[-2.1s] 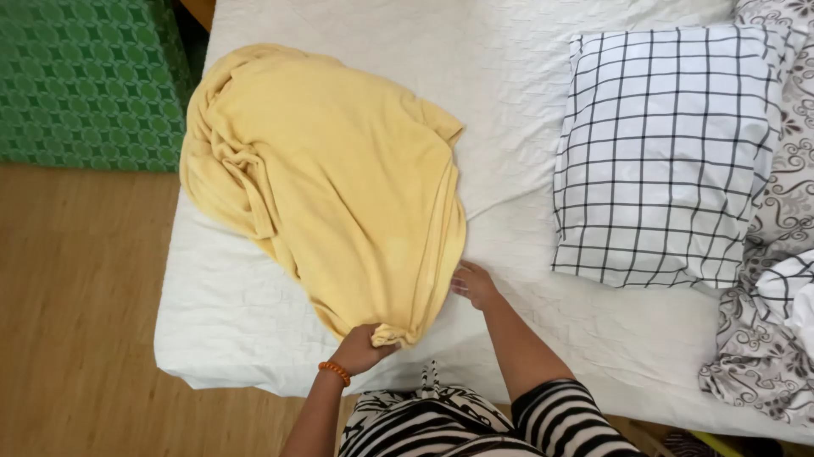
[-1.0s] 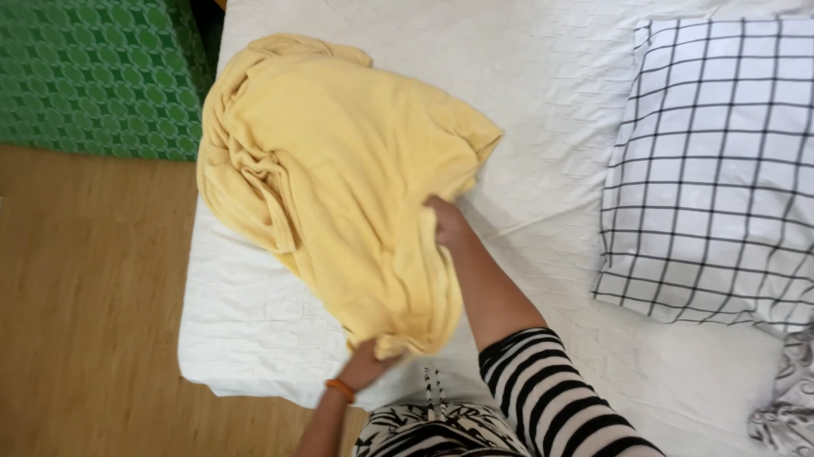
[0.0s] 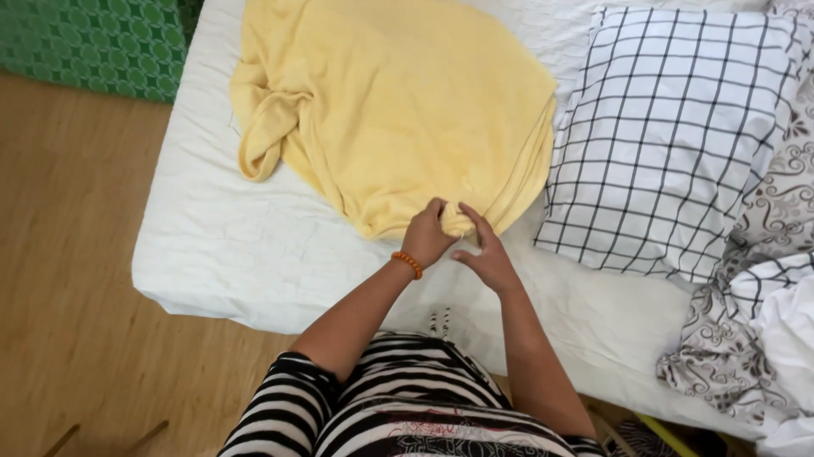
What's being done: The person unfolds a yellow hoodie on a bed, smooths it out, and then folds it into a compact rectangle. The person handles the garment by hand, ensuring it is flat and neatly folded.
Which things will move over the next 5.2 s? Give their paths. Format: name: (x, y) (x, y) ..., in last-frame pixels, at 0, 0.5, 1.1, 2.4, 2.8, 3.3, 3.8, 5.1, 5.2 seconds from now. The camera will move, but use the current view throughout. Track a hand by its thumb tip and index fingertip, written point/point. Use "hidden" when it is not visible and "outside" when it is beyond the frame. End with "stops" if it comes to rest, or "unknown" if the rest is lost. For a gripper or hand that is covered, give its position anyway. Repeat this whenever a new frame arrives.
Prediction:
yellow fleece cloth: (401, 114) (363, 105) (345, 96) (333, 59) (351, 81) (354, 59) (385, 106) (403, 107) (402, 108)
left hand: (458, 236)/(446, 209) (368, 206)/(367, 199) (322, 170)/(360, 173) (292, 94)/(313, 79) (314, 131)/(326, 133) (252, 81)/(272, 68) (337, 165)/(346, 168) (372, 164)/(364, 140) (371, 163)/(363, 154)
right hand: (453, 247)/(461, 206) (450, 205)/(461, 192) (441, 201)/(443, 185) (473, 173)/(487, 149) (497, 199)/(509, 186) (542, 156)/(559, 138) (509, 261)/(521, 250) (518, 270)/(526, 266) (517, 270)/(520, 268)

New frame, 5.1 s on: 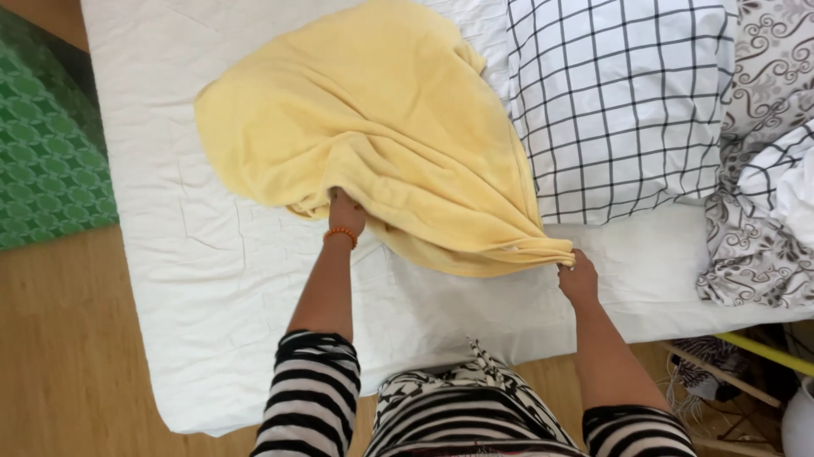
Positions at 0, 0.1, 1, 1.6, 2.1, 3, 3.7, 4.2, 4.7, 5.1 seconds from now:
yellow fleece cloth: (375, 137) (374, 137) (362, 127) (372, 140) (371, 141) (378, 149) (375, 153) (385, 149) (382, 150) (370, 152)
left hand: (365, 208)/(347, 185) (361, 204)/(350, 197) (350, 226)/(354, 222) (362, 242)/(362, 247) (380, 260)/(381, 259) (399, 265)/(402, 267) (432, 282)/(407, 267) (473, 284)/(471, 271) (493, 291)/(496, 281) (500, 296)/(505, 283)
right hand: (559, 260)/(565, 252) (558, 260)/(559, 255) (414, 219)/(410, 212) (432, 230)/(425, 209) (428, 235)/(435, 221) (500, 277)/(510, 265) (495, 266)/(501, 268) (506, 263)/(517, 257) (506, 283)/(521, 275) (508, 280)/(520, 274)

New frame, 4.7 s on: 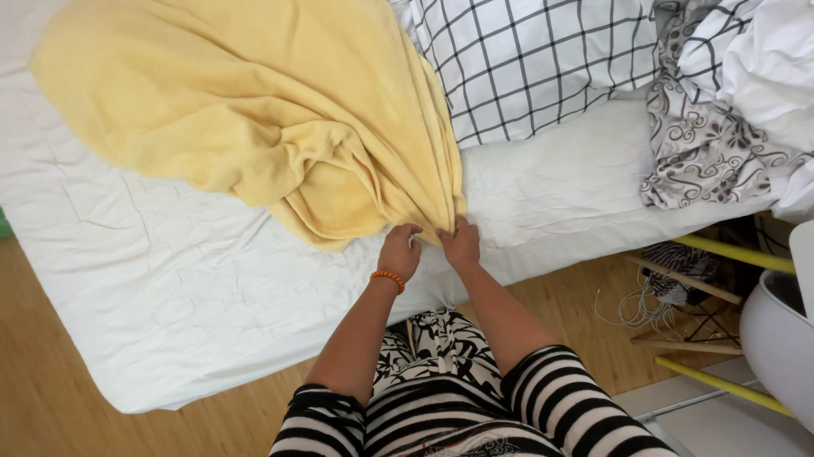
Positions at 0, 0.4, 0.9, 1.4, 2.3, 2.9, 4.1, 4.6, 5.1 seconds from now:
yellow fleece cloth: (267, 102) (253, 107) (262, 109) (255, 125) (152, 283) (216, 263) (260, 119) (276, 130) (173, 68)
left hand: (415, 242)/(418, 230) (422, 246)/(427, 231) (440, 255)/(426, 215) (398, 283)/(385, 258) outside (149, 384)/(155, 371) (144, 285)/(152, 270) (164, 247)/(197, 230) (101, 110)/(138, 102)
right hand: (438, 230)/(454, 220) (441, 227)/(455, 218) (429, 225)/(440, 211) (399, 202)/(424, 182) (325, 172)/(321, 165) (371, 286)/(354, 276) (419, 221)/(421, 197) (384, 209)/(376, 207) (230, 74)/(216, 63)

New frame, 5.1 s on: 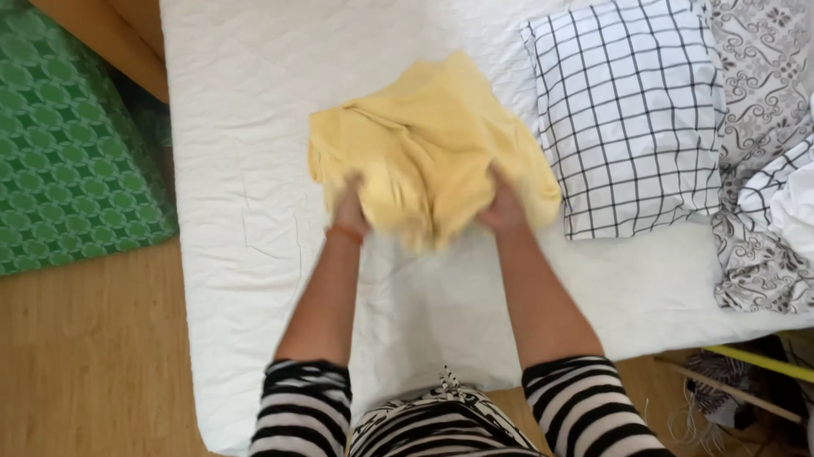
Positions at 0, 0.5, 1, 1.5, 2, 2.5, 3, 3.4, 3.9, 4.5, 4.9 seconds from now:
yellow fleece cloth: (432, 152) (361, 136) (392, 177) (348, 179) (362, 181) (403, 201) (410, 207) (389, 220) (416, 222) (390, 223) (393, 235)
left hand: (356, 173)/(377, 172) (220, 222)/(233, 214) (308, 287)/(274, 277) (402, 265)/(403, 233) (375, 283)/(383, 263) (501, 283)/(482, 224) (464, 289)/(461, 266) (481, 354)/(478, 324) (339, 323)/(318, 321) (442, 319)/(416, 289) (453, 356)/(443, 331)
right hand: (492, 161)/(465, 154) (501, 196)/(486, 181) (483, 245)/(478, 239) (425, 237)/(421, 230) (471, 222)/(461, 213) (481, 226)/(471, 211) (479, 250)/(452, 270) (455, 210)/(437, 215) (514, 217)/(477, 195) (430, 278)/(414, 284) (467, 223)/(448, 223)

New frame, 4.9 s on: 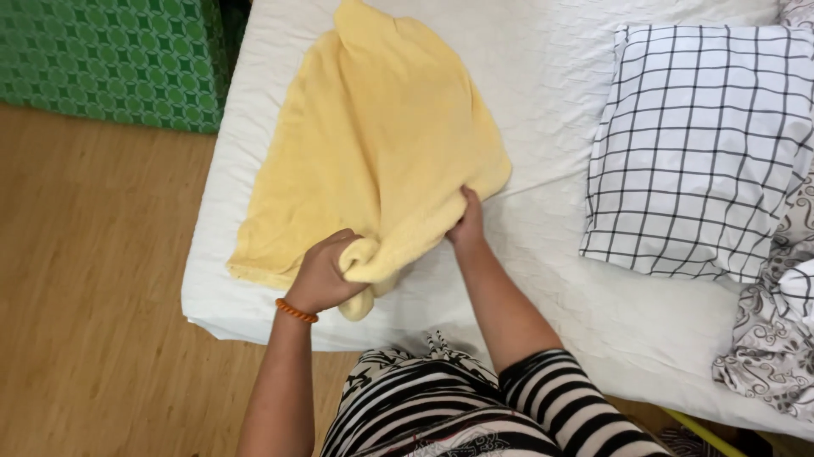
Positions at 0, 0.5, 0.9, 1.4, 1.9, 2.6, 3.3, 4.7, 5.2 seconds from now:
yellow fleece cloth: (375, 159) (405, 152) (388, 184) (390, 192) (387, 37) (451, 192) (454, 183) (490, 189) (536, 190)
left hand: (371, 277)/(371, 252) (307, 247)/(299, 228) (336, 290)/(316, 252) (341, 273)/(336, 276) (165, 64)/(148, 35) (326, 308)/(329, 288) (334, 252)/(312, 223) (340, 287)/(321, 274) (462, 321)/(451, 283)
right hand: (462, 185)/(447, 181) (529, 134)/(520, 121) (502, 238)/(493, 235) (478, 227)/(464, 225) (661, 25)/outside (484, 281)/(490, 266) (349, 262)/(353, 240) (416, 320)/(407, 292) (477, 317)/(469, 281)

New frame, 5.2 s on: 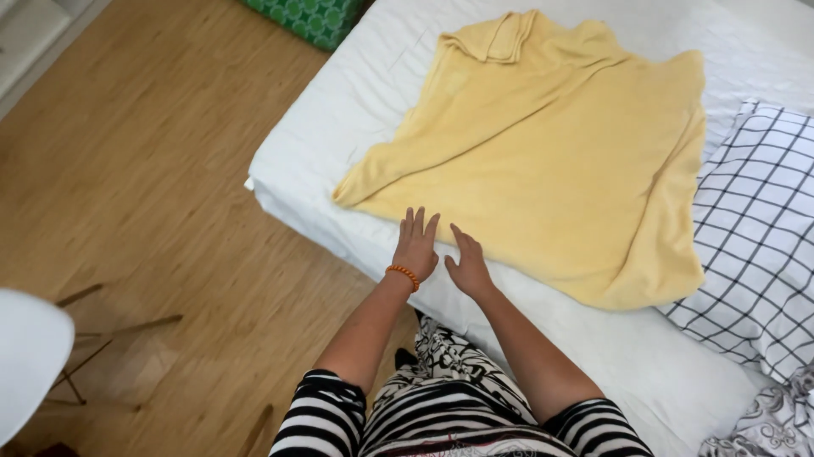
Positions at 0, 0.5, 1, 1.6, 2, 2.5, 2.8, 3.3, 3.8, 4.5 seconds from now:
yellow fleece cloth: (541, 165) (541, 165) (541, 165) (571, 142) (588, 138) (591, 135) (581, 149) (572, 157) (572, 164) (564, 175)
left hand: (431, 254)/(436, 215) (447, 278)/(453, 237) (511, 276)/(520, 241) (549, 279)/(552, 246) (571, 279)/(571, 228) (555, 231)/(556, 213) (557, 243)/(553, 230) (538, 267)/(533, 249) (537, 267)/(545, 245) (553, 282)/(561, 259)
right hand: (445, 259)/(453, 225) (489, 281)/(500, 253) (572, 283)/(593, 272) (600, 254)/(601, 255) (587, 246)/(590, 242) (580, 241)/(587, 214) (574, 236)/(576, 219) (559, 270)/(552, 252) (556, 275)/(555, 262) (577, 271)/(562, 269)

